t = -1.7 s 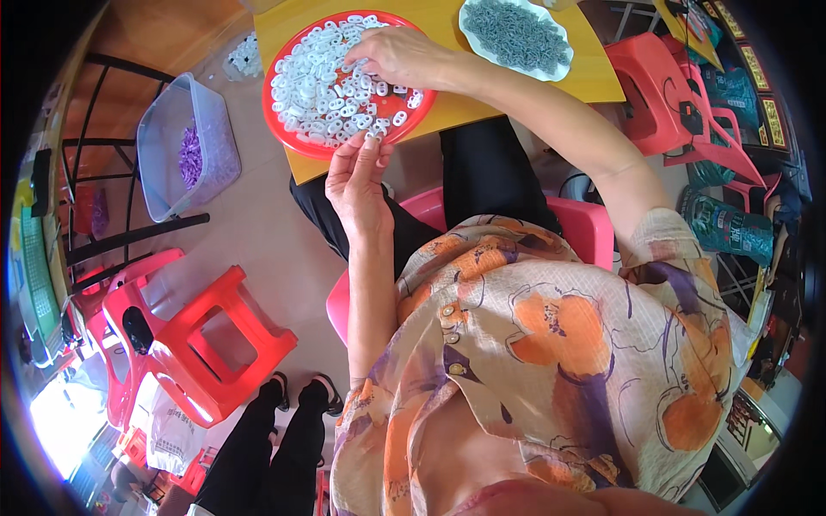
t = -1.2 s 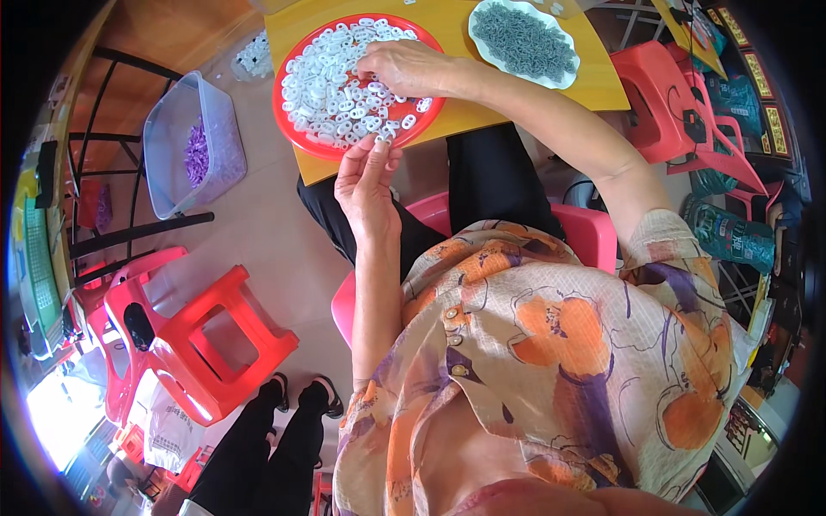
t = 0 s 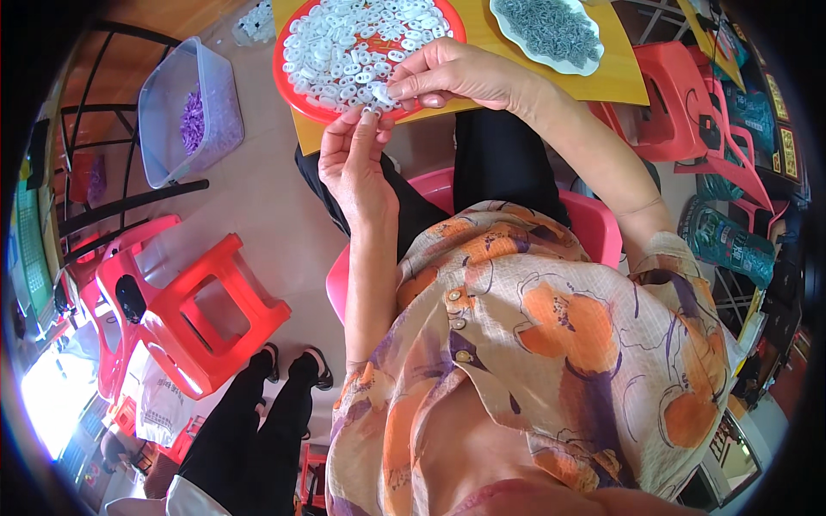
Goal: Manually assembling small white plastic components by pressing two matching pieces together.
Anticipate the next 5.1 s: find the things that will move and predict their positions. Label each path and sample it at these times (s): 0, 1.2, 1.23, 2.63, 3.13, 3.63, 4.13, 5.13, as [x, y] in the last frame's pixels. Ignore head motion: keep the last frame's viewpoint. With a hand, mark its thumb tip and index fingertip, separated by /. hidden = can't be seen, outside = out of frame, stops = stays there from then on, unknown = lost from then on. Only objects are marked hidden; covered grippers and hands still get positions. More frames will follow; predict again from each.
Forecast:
white oval plastic cap: [383, 93] [381, 100] [381, 101] [378, 112] [367, 115] [375, 116] stops
left hand: [366, 127]/[359, 121] [378, 124]/[372, 121] [378, 125]/[373, 122] [365, 132]/[368, 111] [354, 133]/[355, 111] [359, 136]/[367, 113] [355, 143]/[372, 119] [359, 139]/[376, 118]
right hand: [392, 105]/[388, 111] [393, 111]/[392, 102] [392, 111]/[392, 102] [380, 122]/[392, 133] [385, 147]/[390, 127] [392, 142]/[380, 123] [388, 144]/[383, 129] [383, 145]/[390, 132]

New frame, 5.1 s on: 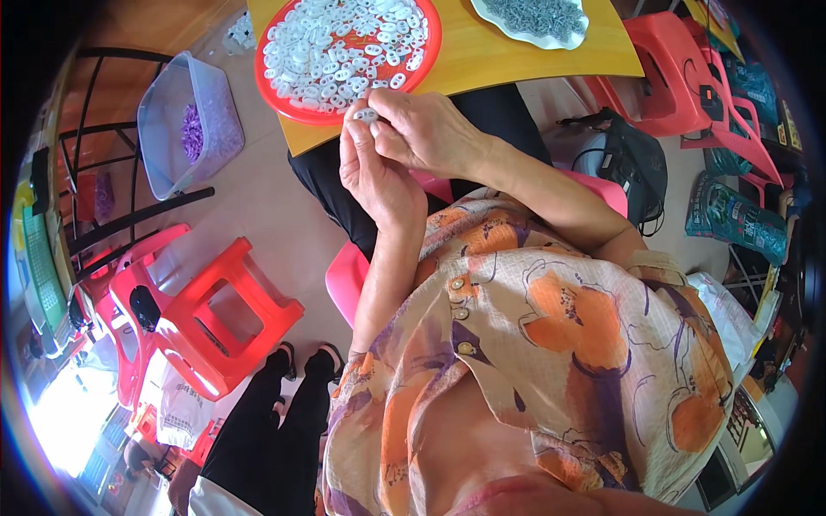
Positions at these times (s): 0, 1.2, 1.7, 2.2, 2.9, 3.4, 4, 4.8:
left hand: [349, 137]/[364, 113] [339, 120]/[343, 101] [351, 107]/[358, 97] [355, 104]/[362, 97] [349, 110]/[341, 101] [348, 108]/[355, 108] [376, 97]/[377, 99] [347, 97]/[350, 96]
right hand: [373, 141]/[380, 126] outside [423, 40]/[419, 35] [407, 48]/[407, 44] [383, 74]/[381, 63] [360, 101]/[357, 87] [396, 79]/[396, 64] [367, 83]/[358, 86]

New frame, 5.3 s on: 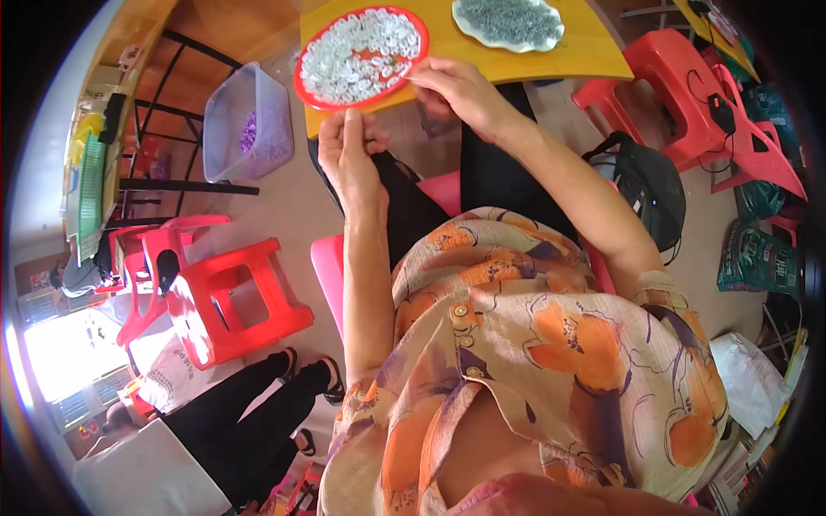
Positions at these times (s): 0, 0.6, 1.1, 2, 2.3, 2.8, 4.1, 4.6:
small white plastic base piece: hidden hidden hidden [391, 104] [389, 107] [381, 104] [373, 112] [374, 112]
left hand: [350, 120]/[359, 125] [362, 73]/[356, 69] [371, 75]/[361, 71] [392, 123]/[382, 122] [396, 122]/[384, 116] [374, 125]/[367, 116] [365, 131]/[358, 118] [369, 129]/[360, 118]
right hand: [417, 84]/[421, 102] [431, 101]/[440, 123] [429, 101]/[435, 122] [408, 93]/[401, 108] [406, 100]/[408, 107] [405, 102]/[399, 110] [399, 123]/[396, 107] [400, 125]/[397, 109]

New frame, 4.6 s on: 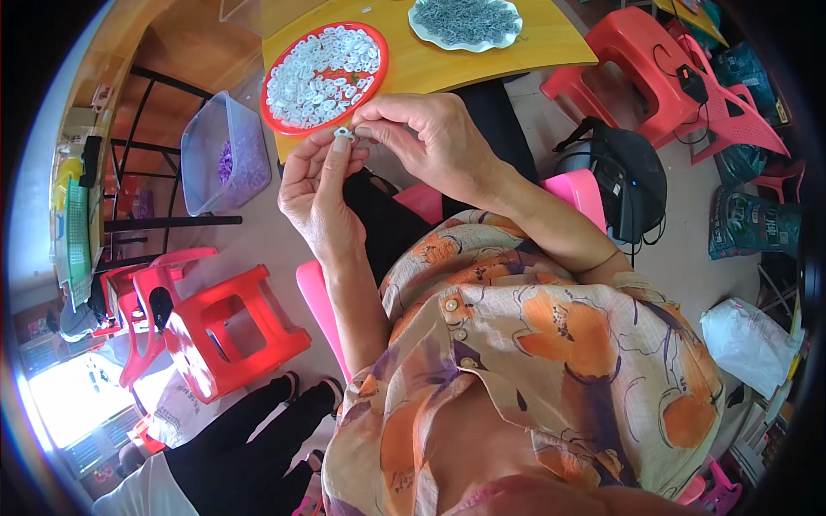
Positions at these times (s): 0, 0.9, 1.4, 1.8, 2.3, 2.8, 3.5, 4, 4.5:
small white plastic base piece: [343, 133] [353, 130] [366, 137] [357, 134] [352, 133] [341, 136] [334, 139] [340, 137] [347, 136]
white oval plastic cap: hidden hidden hidden hidden [333, 69] [336, 78] [345, 96] [356, 118] [361, 122]
left hand: [339, 150]/[330, 140] [351, 148]/[342, 138] [364, 151]/[358, 145] [357, 148]/[354, 144] [347, 149]/[348, 145] [336, 153]/[337, 147] [323, 160]/[329, 148] [336, 153]/[332, 147] [342, 152]/[335, 148]
right hand: [368, 142]/[363, 127] [374, 140]/[371, 129] [382, 145]/[385, 141] [370, 139]/[370, 138] [349, 85]/[348, 80] [342, 82]/[329, 84] [364, 149]/[344, 141] [365, 128]/[352, 124] [367, 136]/[356, 129]

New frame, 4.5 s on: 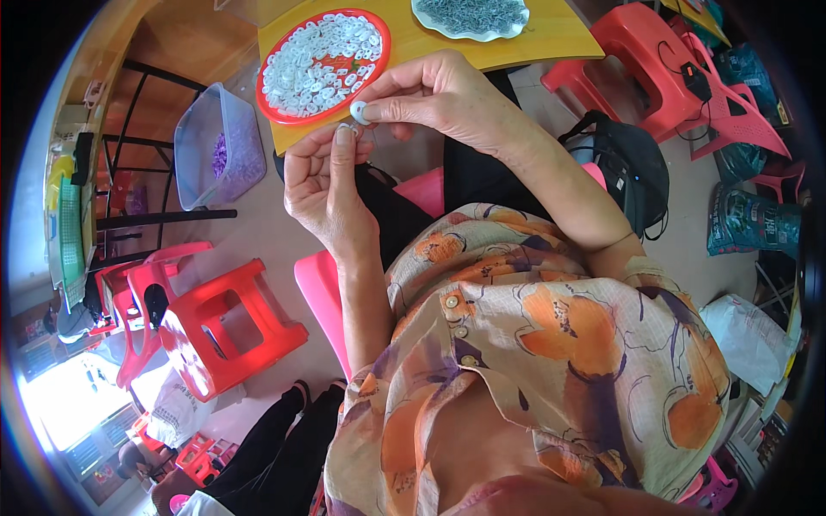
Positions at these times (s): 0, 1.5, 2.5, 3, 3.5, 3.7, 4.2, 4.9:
small white plastic base piece: [346, 126] [362, 131] [352, 134] [360, 136] [358, 129] [360, 120] [393, 99] [396, 103]
white oval plastic cap: [360, 112] [364, 125] [353, 131] [360, 132] [359, 127] [360, 117] [394, 97] [396, 101]
left hand: [340, 143]/[333, 139] [362, 141]/[365, 113] [335, 153]/[346, 124] [339, 154]/[356, 128] [342, 149]/[349, 123] [355, 138]/[355, 120] [393, 115]/[387, 114] [392, 120]/[390, 118]
right hand: [366, 126]/[355, 119] [365, 133]/[372, 146] [370, 161]/[370, 136] [366, 164]/[379, 142] [368, 151]/[363, 136] [369, 134]/[367, 128] [401, 103]/[394, 108] [405, 108]/[399, 108]

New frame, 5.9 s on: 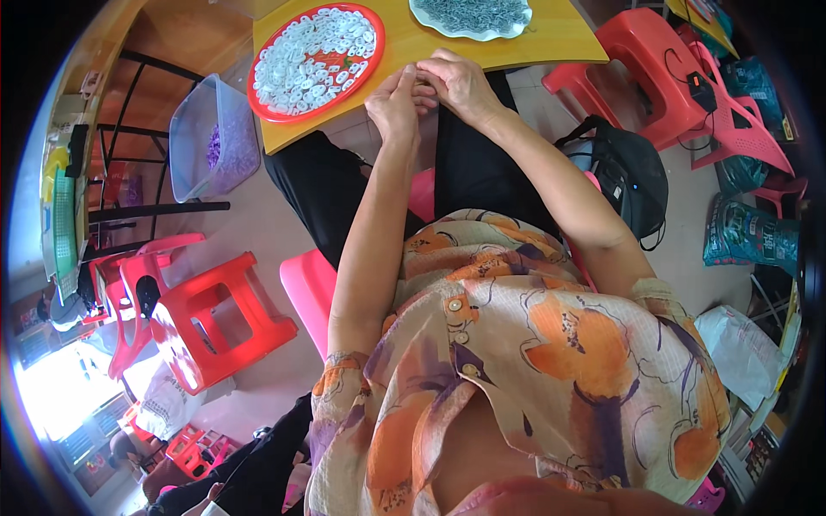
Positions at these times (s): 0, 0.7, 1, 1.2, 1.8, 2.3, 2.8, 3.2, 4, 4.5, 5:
small white plastic base piece: [405, 69] [404, 70] [388, 83] [384, 90] [386, 89] hidden hidden hidden hidden hidden hidden
white oval plastic cap: [406, 68] [404, 69] [388, 80] [384, 89] [386, 88] hidden hidden hidden hidden hidden hidden
small white plastic base piece: hidden hidden hidden hidden hidden hidden hidden hidden [350, 111] [341, 119] [371, 116]
left hand: [410, 78]/[418, 79] [399, 81]/[409, 79] [389, 98]/[398, 78] [381, 103]/[390, 82] [377, 105]/[388, 82] [396, 157]/[404, 155] [406, 158]/[412, 155] [405, 155]/[411, 153] [352, 126]/[352, 113] [339, 130]/[343, 126] [364, 128]/[370, 124]
right hand: [423, 84]/[421, 79] [410, 82]/[415, 85] [399, 89]/[411, 106] [400, 94]/[403, 112] [400, 98]/[393, 109] unknown

